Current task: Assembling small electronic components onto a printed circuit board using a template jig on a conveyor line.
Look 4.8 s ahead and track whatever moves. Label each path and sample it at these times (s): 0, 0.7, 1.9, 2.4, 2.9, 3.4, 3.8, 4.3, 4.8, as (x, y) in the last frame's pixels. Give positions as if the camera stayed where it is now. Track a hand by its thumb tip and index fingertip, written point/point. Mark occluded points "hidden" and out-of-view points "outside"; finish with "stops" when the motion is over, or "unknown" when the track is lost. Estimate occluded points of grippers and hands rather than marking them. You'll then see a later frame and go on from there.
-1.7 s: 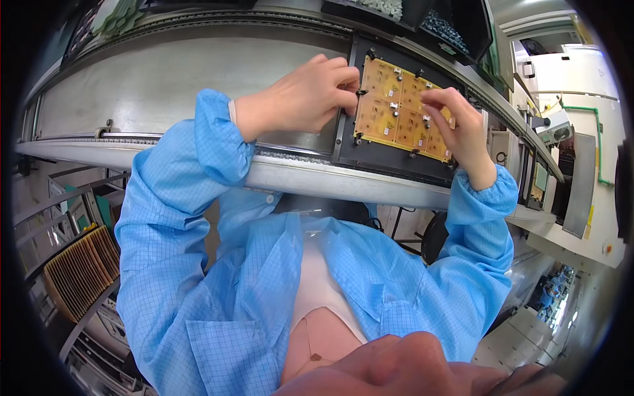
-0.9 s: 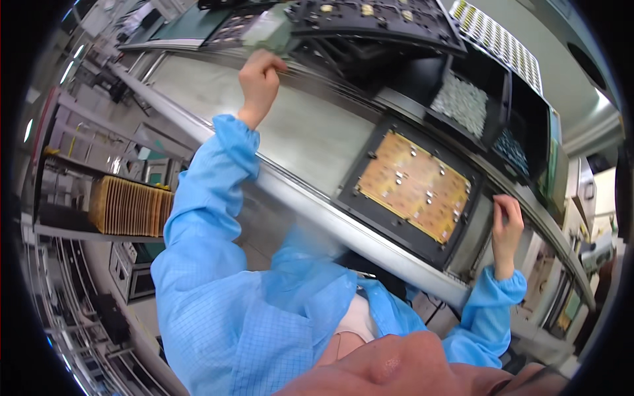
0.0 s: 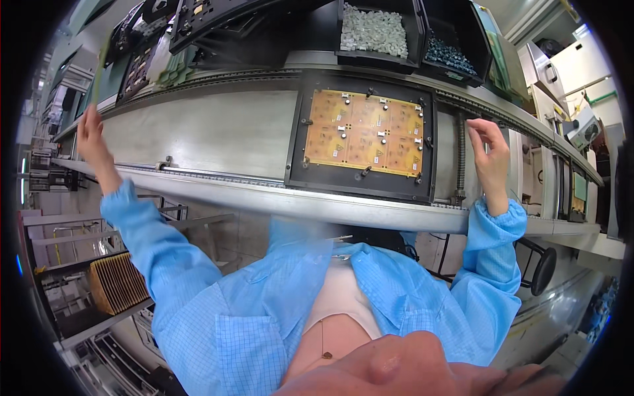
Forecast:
black carrier jig: (364, 137) (364, 137) (364, 137) (364, 137) (364, 137) (364, 137) (426, 136) (555, 188) (555, 188)
yellow circuit board panel: (365, 134) (365, 134) (365, 134) (365, 134) (365, 134) (365, 134) (426, 148) (554, 198) (554, 198)
green notched cover plate: (99, 74) (426, 113) (417, 123) (423, 124) (427, 126) (420, 124) (435, 124) (559, 178) (559, 178)
black carrier jig: (218, 15) (218, 15) (218, 15) (218, 15) (218, 15) (240, 0) outside outside outside
left hand: (88, 114)/(91, 105) (395, 111)/(379, 55) (381, 151)/(400, 92) (391, 153)/(410, 96) (393, 151)/(407, 100) (380, 124)/(384, 86) (343, 127)/(343, 114) (217, 7)/(212, 27) (213, 14)/(222, 19)
right hand: (473, 130)/(471, 123) (471, 114)/(458, 107) (495, 123)/(479, 118) (465, 157)/(464, 143) (467, 155)/(472, 146) (483, 145)/(484, 140) (352, 217)/(340, 188) (434, 210)/(435, 196) (491, 186)/(496, 183)

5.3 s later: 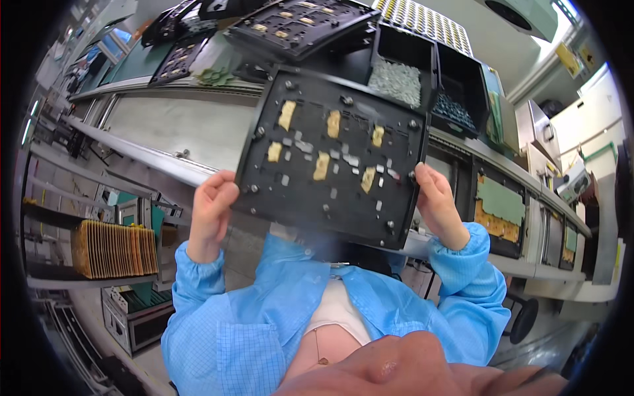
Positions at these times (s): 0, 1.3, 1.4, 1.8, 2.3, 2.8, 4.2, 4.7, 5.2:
black carrier jig: (332, 156) (383, 173) stops
yellow circuit board panel: hidden (79, 248) (79, 248) (85, 241) (240, 186) (396, 151) (376, 170) (380, 172) (385, 171)
left hand: (236, 184)/(242, 176) (158, 177)/(132, 169) (122, 203)/(96, 205) (101, 247)/(94, 240) (250, 224)/(254, 217) (353, 177)/(356, 137) (336, 157)/(346, 146) (342, 172)/(352, 154) (319, 189)/(320, 185)
right hand: (421, 165)/(400, 161) (473, 155)/(472, 150) (482, 153)/(477, 145) (449, 145)/(448, 131) (359, 172)/(346, 158) (420, 170)/(421, 152) (412, 216)/(415, 206) (416, 220)/(422, 205) (432, 228)/(430, 222)

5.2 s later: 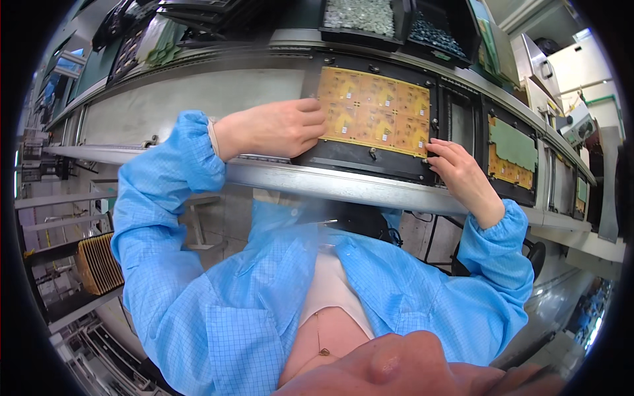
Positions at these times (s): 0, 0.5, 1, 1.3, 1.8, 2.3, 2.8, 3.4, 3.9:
left hand: (304, 139)/(304, 134) (353, 154)/(348, 135) (376, 155)/(360, 151) (378, 153)/(361, 153) (374, 117)/(361, 111) (337, 65)/(338, 65) (334, 68)/(338, 67) (368, 25)/(367, 24) (363, 26)/(364, 25)
right hand: (438, 168)/(434, 162) (439, 166)/(434, 157) (436, 128)/(433, 117) (438, 90)/(440, 86) (439, 93)/(445, 92) (381, 71)/(383, 67) (387, 78)/(385, 77) (443, 99)/(452, 91) (407, 81)/(405, 78)

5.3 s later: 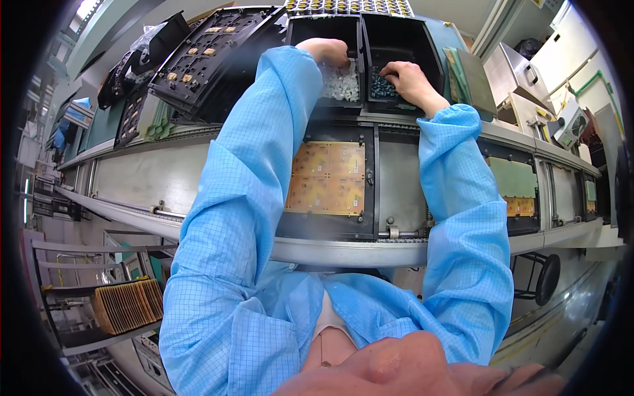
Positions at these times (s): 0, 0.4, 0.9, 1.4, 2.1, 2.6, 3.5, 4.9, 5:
small white connector: hidden hidden (331, 77) (332, 133) (359, 141) (351, 142) hidden hidden hidden
small dark blue capacitor: hidden hidden (397, 84) (377, 147) (359, 136) (370, 132) hidden (371, 138) (371, 138)
left hand: (341, 67)/(338, 63) (327, 82)/(326, 76) (329, 78)/(324, 75) (335, 129)/(337, 127) (355, 132)/(358, 128) (346, 139)/(350, 127) (348, 139)/(354, 133) (358, 138)/(363, 131) (360, 139)/(364, 131)
right hand: (388, 76)/(383, 73) (385, 68)/(382, 64) (401, 87)/(398, 81) (383, 149)/(376, 146) (360, 140)/(362, 135) (373, 135)/(374, 131) unknown

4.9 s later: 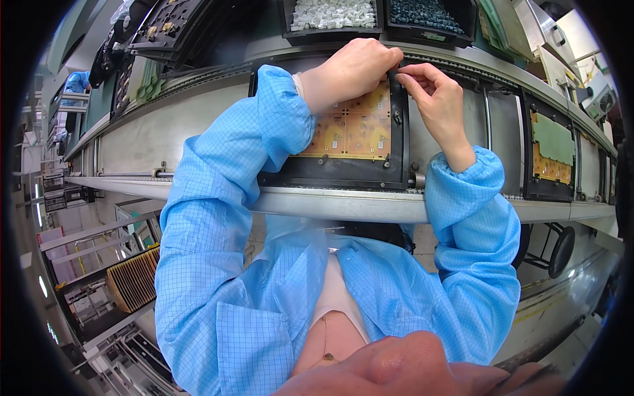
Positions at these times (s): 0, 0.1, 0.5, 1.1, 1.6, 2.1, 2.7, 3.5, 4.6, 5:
small white connector: hidden hidden hidden hidden (367, 13) (367, 95) (368, 86) (368, 86) (362, 83) (362, 84)
small dark blue capacitor: (397, 72) (397, 72) (400, 71) (417, 74) (422, 85) (414, 81) (409, 81) (408, 80) (415, 84) (414, 85)
left hand: (382, 73)/(387, 65) (384, 74)/(388, 65) (386, 75)/(391, 64) (362, 17)/(357, 13) (367, 15)/(363, 9) (359, 99)/(363, 95) (360, 88)/(365, 84) (361, 88)/(365, 83) (354, 86)/(359, 80) (353, 88)/(358, 83)
right hand: (402, 75)/(401, 70) (403, 75)/(403, 70) (404, 74)/(404, 69) (425, 78)/(420, 68) (432, 87)/(423, 75) (427, 83)/(423, 75) (429, 83)/(428, 73) (425, 82)/(428, 75) (436, 84)/(434, 80) (432, 85)/(432, 81)

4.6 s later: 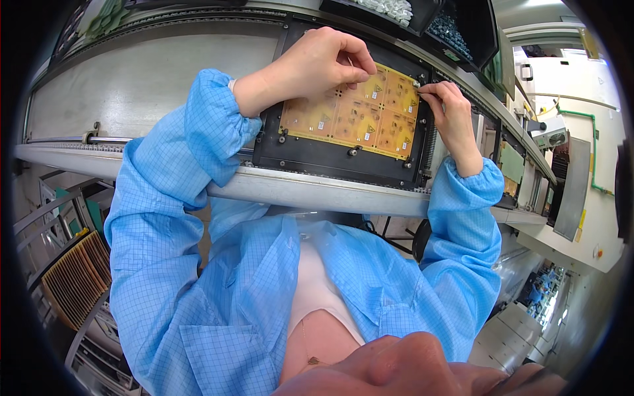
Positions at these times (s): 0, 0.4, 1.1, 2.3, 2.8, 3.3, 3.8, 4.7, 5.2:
small white connector: (371, 75) (370, 76) (360, 69) (365, 95) (340, 97) stops
small dark blue capacitor: (418, 91) (417, 92) (419, 92) (360, 73) stops
small dark blue capacitor: hidden hidden hidden (422, 78) (365, 59) (364, 66) (370, 66) (380, 66) (389, 104)
left hand: (362, 76)/(368, 71) (360, 77)/(364, 73) (351, 68)/(356, 64) (357, 92)/(363, 89) (332, 94)/(337, 91) (334, 98)/(340, 93) (335, 94)/(344, 93) (353, 17)/(359, 14) outside
right hand: (427, 93)/(426, 89) (423, 92)/(424, 89) (426, 97)/(422, 90) (426, 80)/(418, 76) (371, 62)/(359, 56) (369, 67)/(359, 61) unknown

